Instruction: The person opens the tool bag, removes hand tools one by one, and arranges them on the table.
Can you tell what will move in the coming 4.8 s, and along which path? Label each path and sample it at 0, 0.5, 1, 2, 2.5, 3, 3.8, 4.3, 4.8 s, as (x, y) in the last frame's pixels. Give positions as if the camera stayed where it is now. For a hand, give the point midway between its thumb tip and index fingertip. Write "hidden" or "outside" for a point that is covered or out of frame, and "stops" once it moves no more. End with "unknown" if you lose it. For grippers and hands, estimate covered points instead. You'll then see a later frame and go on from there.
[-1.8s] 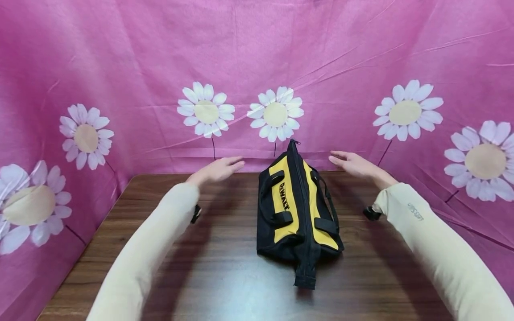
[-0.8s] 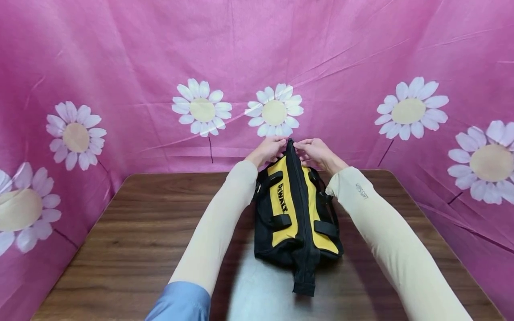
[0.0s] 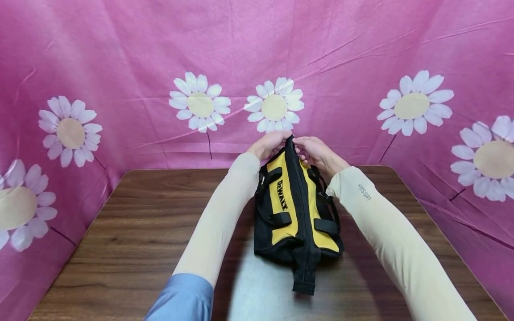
left hand: (300, 136) (296, 138) (295, 137) (296, 151) (297, 161) (293, 163) (297, 186) (289, 184) (307, 222)
right hand: (298, 141) (298, 144) (298, 143) (305, 171) (306, 172) (315, 201) (312, 212) (329, 254) (328, 256)

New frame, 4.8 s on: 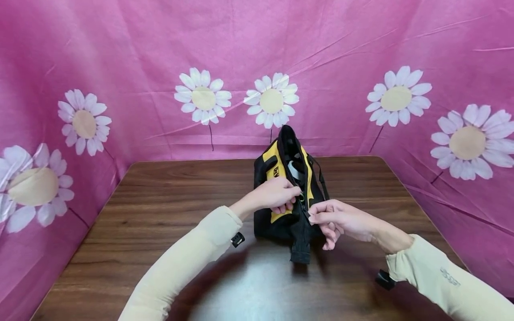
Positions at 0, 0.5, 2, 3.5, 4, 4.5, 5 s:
left hand: (301, 200) (287, 196) (289, 165) (266, 176) (246, 173) (238, 181) (250, 167)
right hand: (320, 226) (320, 251) (316, 163) (326, 169) (350, 165) (355, 171) (348, 163)

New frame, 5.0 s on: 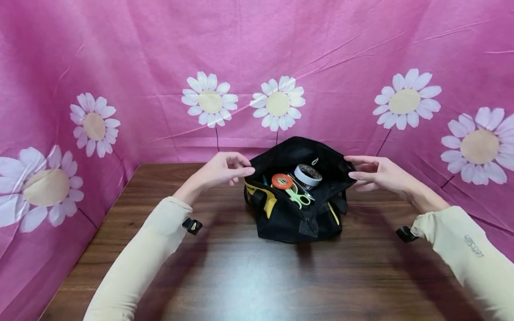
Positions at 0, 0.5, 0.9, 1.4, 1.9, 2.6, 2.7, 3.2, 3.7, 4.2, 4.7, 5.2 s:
white tape roll: (308, 176) (308, 176) (308, 176) (308, 176) (308, 176) (311, 176) (310, 176) (311, 176) (309, 174) (302, 173) (295, 176) (275, 160)
left hand: (256, 169) (286, 149) (303, 181) (301, 185) (313, 155) (310, 173) (310, 172) (312, 175) (312, 178) (300, 178) (294, 174) (273, 158)
right hand: (355, 166) (343, 168) (343, 170) (349, 171) (347, 173) (348, 180) (348, 180) (348, 181) (349, 182) (354, 182) stops

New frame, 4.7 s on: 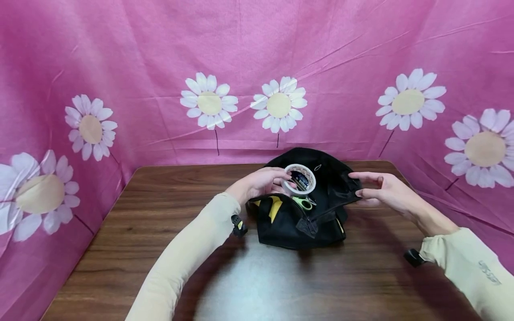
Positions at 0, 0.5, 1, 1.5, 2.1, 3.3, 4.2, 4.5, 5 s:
white tape roll: (298, 180) (278, 165) (219, 159) (166, 173) (155, 184) (139, 197) stops
left hand: (297, 177) (275, 162) (213, 157) (158, 172) (148, 186) (130, 198) (218, 151) (267, 145) (308, 151)

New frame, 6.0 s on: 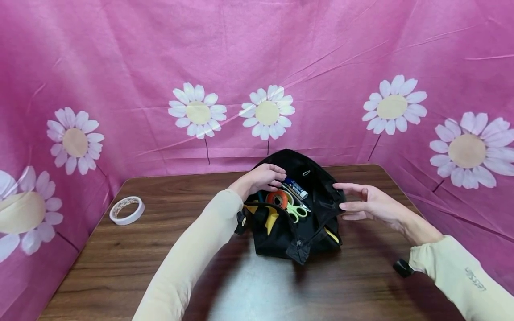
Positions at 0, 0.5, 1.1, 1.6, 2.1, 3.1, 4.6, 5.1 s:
orange tape roll: (277, 200) (277, 200) (277, 199) (282, 201) (286, 192) (292, 179) (179, 213) (157, 215)
left hand: (291, 176) (289, 180) (285, 185) (287, 198) (287, 189) (295, 174) (175, 214) (153, 216)

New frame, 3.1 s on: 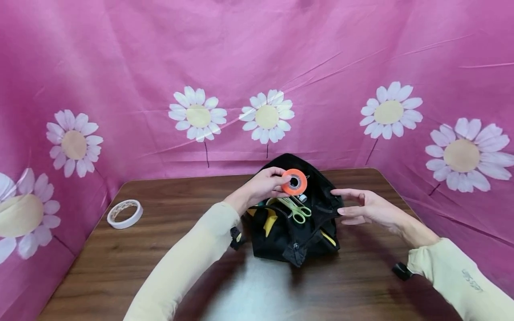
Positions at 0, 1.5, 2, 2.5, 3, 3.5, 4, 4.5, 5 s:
orange tape roll: (293, 182) (180, 216) (158, 218) (149, 216) stops
left hand: (295, 177) (175, 217) (153, 219) (145, 221) (143, 220) (143, 223) (150, 220) (181, 208) (228, 182)

